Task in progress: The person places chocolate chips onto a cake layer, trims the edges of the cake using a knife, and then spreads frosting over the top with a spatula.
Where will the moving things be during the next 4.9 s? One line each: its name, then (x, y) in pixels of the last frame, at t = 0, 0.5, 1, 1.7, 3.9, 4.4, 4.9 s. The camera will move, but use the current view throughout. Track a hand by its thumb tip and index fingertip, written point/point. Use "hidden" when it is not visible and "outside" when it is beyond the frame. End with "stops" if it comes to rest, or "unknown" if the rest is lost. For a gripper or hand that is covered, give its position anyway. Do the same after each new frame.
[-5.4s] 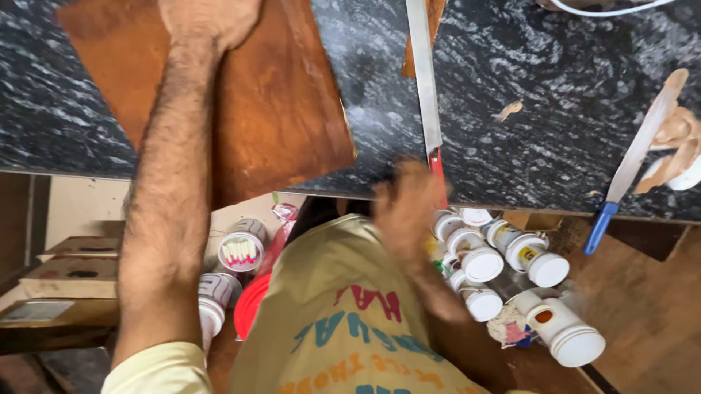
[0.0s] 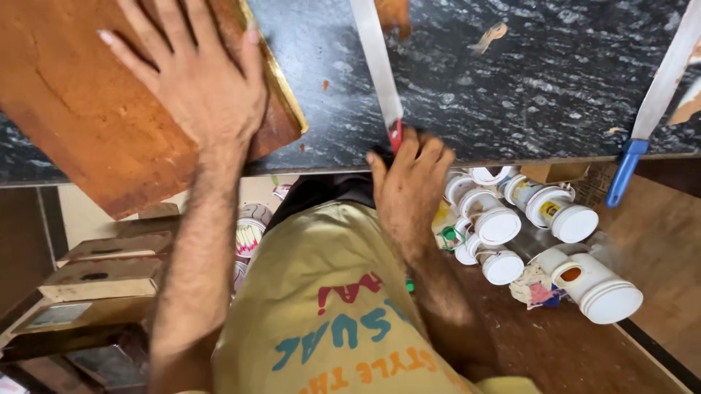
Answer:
square brown cake on gold board: (126, 71) (103, 56) (70, 104) (47, 91) hidden hidden hidden
long red-handled knife: (379, 66) (387, 19) (387, 19) (372, 19) (302, 126) (293, 112) (285, 96)
left hand: (252, 16)/outside (90, 241)/(43, 233) (145, 226)/(175, 190) (134, 115)/(30, 72) unknown
right hand: (371, 162)/(402, 143) (332, 96)/(349, 42) outside (378, 142)/(391, 109) (331, 221)/(344, 213) (330, 217)/(343, 211) (323, 183)/(334, 175)

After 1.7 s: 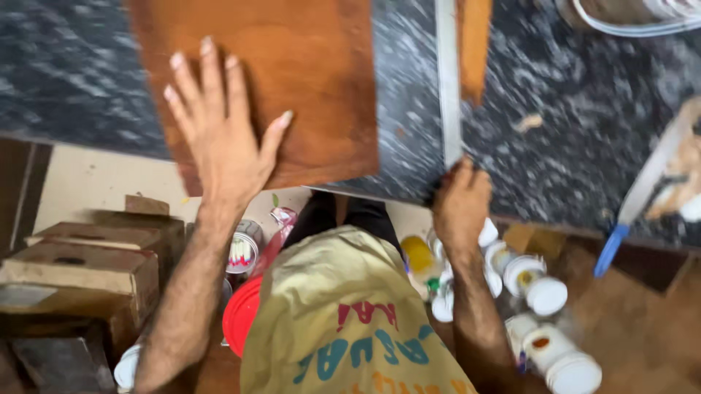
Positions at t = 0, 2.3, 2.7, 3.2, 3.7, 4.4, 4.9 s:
square brown cake on gold board: (263, 71) hidden hidden hidden (305, 80) (301, 91) (273, 42)
long red-handled knife: (449, 88) (374, 153) (386, 138) (386, 125) (416, 166) (486, 131) (468, 106)
right hand: (446, 179)/(464, 156) (382, 238)/(392, 234) (394, 232)/(405, 230) (396, 201)/(405, 197) (403, 226)/(413, 229) (292, 230)/(342, 183) (458, 212)/(479, 183)

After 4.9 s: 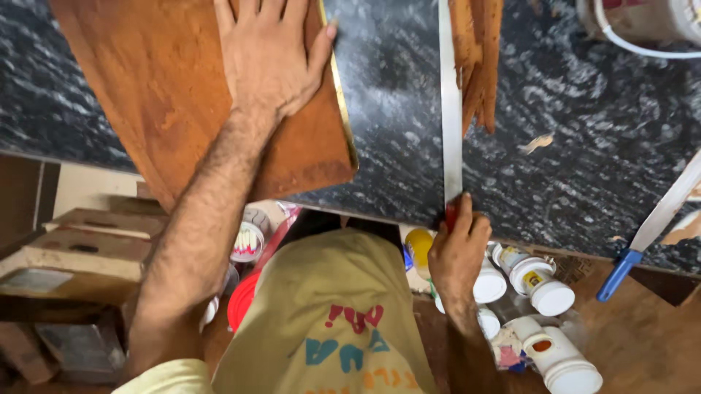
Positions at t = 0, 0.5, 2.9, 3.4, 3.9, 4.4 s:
square brown cake on gold board: (208, 77) (193, 74) (202, 112) (202, 112) (202, 112) (198, 94)
long red-handled knife: (451, 115) (336, 121) (346, 135) (346, 136) (334, 110) (326, 105)
left hand: (331, 36)/outside (223, 9)/outside (303, 58)/(287, 68) unknown
right hand: (444, 228)/(465, 199) (361, 232)/(369, 204) (354, 227)/(365, 209) (356, 223)/(366, 206) (349, 196)/(355, 185) (350, 195)/(358, 185)

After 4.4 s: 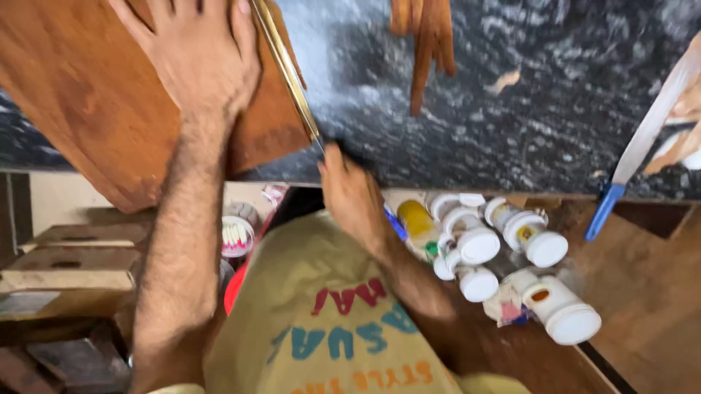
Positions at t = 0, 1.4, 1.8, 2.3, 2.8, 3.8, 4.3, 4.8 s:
square brown cake on gold board: (137, 66) hidden (103, 80) outside outside outside outside outside
long red-handled knife: (290, 77) (356, 145) (352, 11) stops
right hand: (320, 164)/(326, 152) (357, 208)/(371, 201) (301, 130)/(321, 74) outside outside outside outside outside

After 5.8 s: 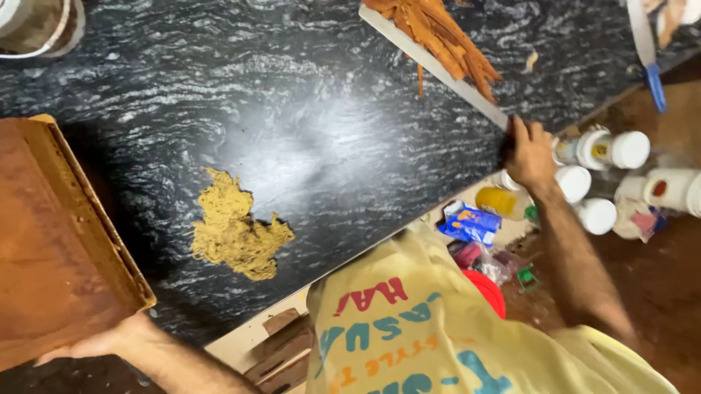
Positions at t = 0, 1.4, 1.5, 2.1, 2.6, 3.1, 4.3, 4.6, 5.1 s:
square brown cake on gold board: (44, 241) hidden hidden (18, 249) stops
long red-handled knife: (455, 82) (473, 78) (470, 67) (410, 88) (380, 119) (373, 67) (407, 85) (480, 84) (406, 68)
yellow cleaning rag: (235, 227) (235, 227) (235, 227) (235, 227) (168, 235) (145, 265) (190, 96) stops
bunch of brown cake trimmings: (438, 33) (374, 84) (372, 89) (353, 136) (342, 146) (337, 177) stops
left hand: (25, 356)/(34, 290) (371, 108)/(361, 109) (368, 121)/(353, 106) (198, 185)/(185, 191) (132, 219)/(136, 223) (159, 268)/(143, 266) unknown
right hand: (507, 149)/(515, 113) (514, 123)/(512, 103) (505, 114)/(500, 95) (466, 103)/(451, 90) (430, 143)/(416, 127) (426, 94)/(414, 84) (433, 120)/(423, 111) (480, 154)/(479, 136) (439, 131)/(430, 117)

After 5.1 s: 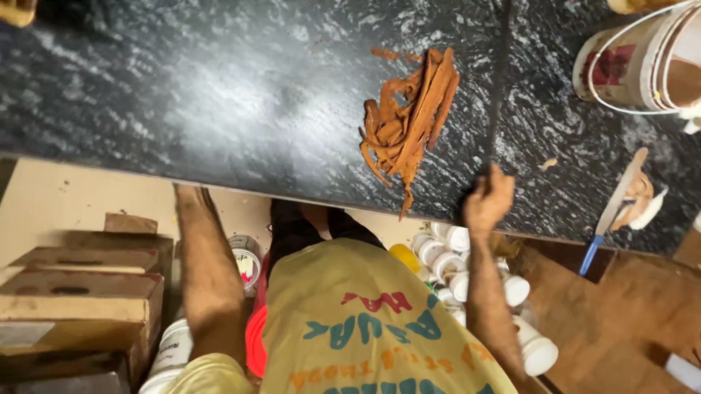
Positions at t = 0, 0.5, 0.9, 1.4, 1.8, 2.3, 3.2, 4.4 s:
square brown cake on gold board: (15, 11) (15, 11) (15, 11) (15, 11) (15, 11) (15, 11) outside (373, 59)
long red-handled knife: (496, 109) (447, 84) (370, 119) (308, 162) (405, 221) (409, 69) (413, 12) (413, 12)
blue-handled spatula: (613, 208) (613, 208) (613, 208) (613, 208) (613, 208) (613, 208) (613, 208) (543, 224)
yellow cleaning rag: outside outside outside outside outside outside (409, 143) (419, 176)
bunch of brown cake trimmings: (409, 120) (422, 138) (257, 200) (233, 181) (208, 172) hidden hidden hidden
black tray of cake scraps: hidden (268, 175) (270, 213) (233, 183) (209, 178) hidden hidden hidden
left hand: (183, 133)/(184, 124) (256, 236)/(254, 229) (263, 275)/(258, 270) (226, 247)/(223, 242) (191, 218)/(193, 211) (134, 148)/(139, 146) outside (333, 191)/(349, 170)
right hand: (483, 177)/(488, 161) (464, 167)/(458, 154) (395, 201)/(387, 186) (348, 199)/(327, 186) (446, 255)/(417, 239) (439, 105)/(425, 73) (375, 163)/(382, 142) (498, 262)/(520, 247)

